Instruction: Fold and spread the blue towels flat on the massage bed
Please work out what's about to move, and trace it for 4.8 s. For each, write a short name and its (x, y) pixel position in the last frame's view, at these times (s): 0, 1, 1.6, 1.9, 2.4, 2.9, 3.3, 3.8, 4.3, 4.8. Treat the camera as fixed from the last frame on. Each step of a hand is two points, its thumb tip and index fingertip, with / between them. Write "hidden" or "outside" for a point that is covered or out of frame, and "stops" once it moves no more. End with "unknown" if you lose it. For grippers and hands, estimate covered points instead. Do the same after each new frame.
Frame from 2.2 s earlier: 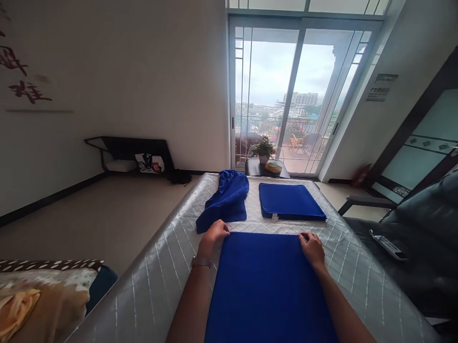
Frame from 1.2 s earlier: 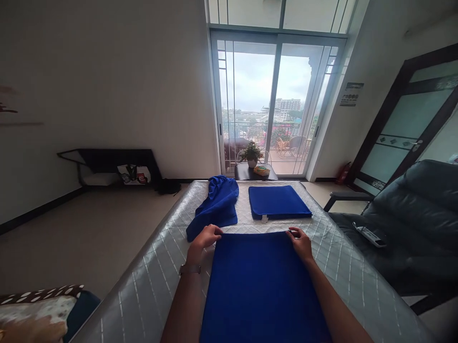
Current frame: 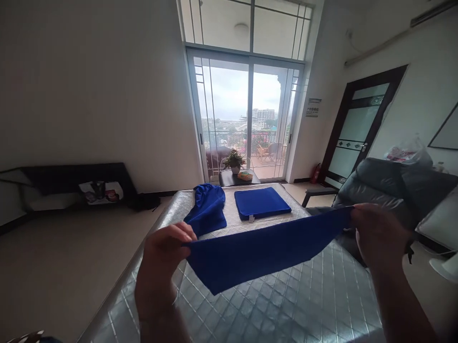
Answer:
blue towel: (263, 250) (263, 270) stops
left hand: (193, 244)/(187, 241) (223, 235)/(222, 237) (222, 234)/(222, 234) (220, 235)/(221, 234) (224, 231)/(226, 231) (277, 236)/(273, 230) (235, 240)/(226, 233) (235, 241)/(226, 233) (245, 238)/(234, 231) (269, 251)/(262, 240)
right hand: (351, 211)/(351, 209) (280, 223)/(277, 222) (281, 224)/(278, 221) (273, 234)/(272, 226) unknown

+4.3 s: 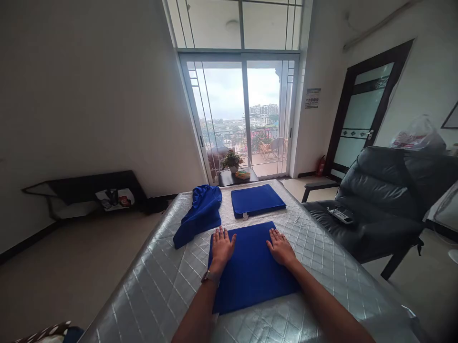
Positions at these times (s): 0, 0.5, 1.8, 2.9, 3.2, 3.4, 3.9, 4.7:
left hand: (236, 234)/(226, 228) (259, 246)/(253, 236) (282, 256)/(274, 243) (235, 282)/(226, 262) (290, 279)/(283, 259) (273, 282)/(267, 262) (220, 303)/(212, 282) (262, 280)/(254, 260)
right hand: (267, 241)/(269, 230) (268, 241)/(270, 230) (278, 261)/(274, 245) (280, 277)/(281, 260) (282, 278)/(279, 260) (281, 277)/(280, 259) (280, 277)/(280, 260) (276, 267)/(277, 254)

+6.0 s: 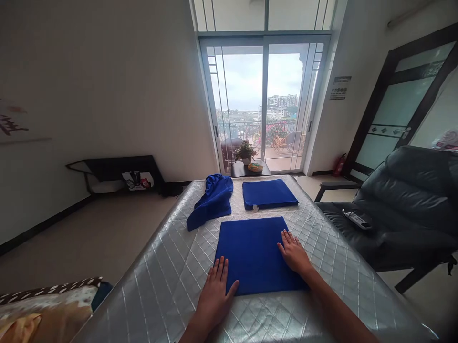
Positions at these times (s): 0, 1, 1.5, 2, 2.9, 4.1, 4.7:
left hand: (237, 281)/(226, 262) (234, 241)/(223, 233) (234, 241)/(223, 233) (233, 242)/(223, 233) (274, 229)/(268, 221) (237, 229)/(226, 222) (281, 237)/(276, 228)
right hand: (279, 244)/(282, 232) (280, 245)/(283, 234) (273, 227)/(276, 218) (274, 226)/(276, 218) (275, 227)/(276, 218) (277, 236)/(279, 226) (279, 238)/(278, 226)

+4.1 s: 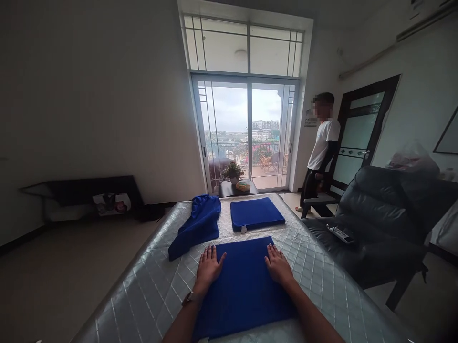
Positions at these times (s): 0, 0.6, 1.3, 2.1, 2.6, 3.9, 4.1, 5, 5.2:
left hand: (224, 254)/(212, 246) (270, 259)/(264, 249) (225, 266)/(216, 256) (236, 263)/(225, 252) (254, 277)/(246, 262) (274, 307)/(270, 281) (233, 313)/(226, 290) (215, 331)/(211, 305) (228, 322)/(220, 298)
right hand: (266, 257)/(268, 246) (268, 260)/(267, 247) (267, 257)/(268, 246) (269, 273)/(270, 259) (270, 273)/(271, 259) (279, 303)/(277, 284) (278, 303)/(275, 285) (273, 281)/(272, 266) (272, 285)/(272, 268)

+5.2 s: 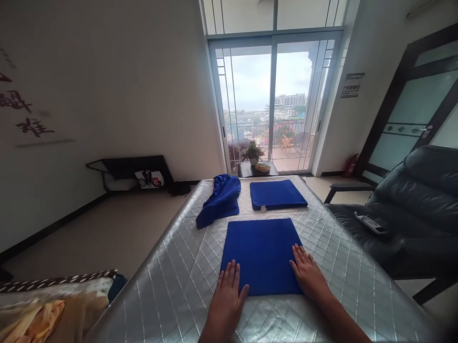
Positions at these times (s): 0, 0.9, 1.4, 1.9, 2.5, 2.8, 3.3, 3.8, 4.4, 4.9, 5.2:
left hand: (249, 285)/(242, 265) (245, 276)/(237, 257) (243, 279)/(234, 259) (258, 264)/(247, 248) (258, 257)/(247, 243) (240, 262)/(229, 247) (241, 259)/(229, 247) (284, 243)/(278, 232) (241, 240)/(230, 231) stops
right hand: (291, 262)/(292, 247) (295, 262)/(290, 248) (292, 258)/(290, 245) (288, 248)/(289, 236) (289, 249)/(289, 236) (289, 249)/(290, 236) (285, 237)/(287, 226) (286, 238)/(287, 227) (285, 236)/(286, 226) (281, 228)/(284, 219) (282, 227)/(284, 218)

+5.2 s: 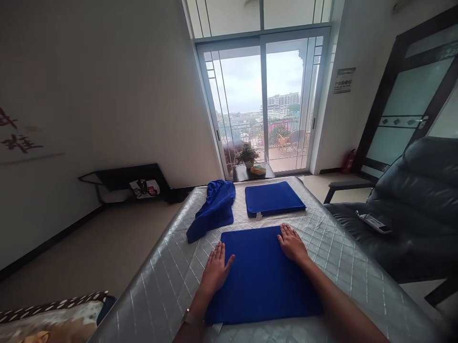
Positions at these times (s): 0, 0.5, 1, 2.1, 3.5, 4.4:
left hand: (233, 256)/(224, 244) (283, 241)/(278, 230) (238, 239)/(229, 231) (241, 236)/(230, 230) (239, 242)/(228, 234) (255, 236)/(247, 228)

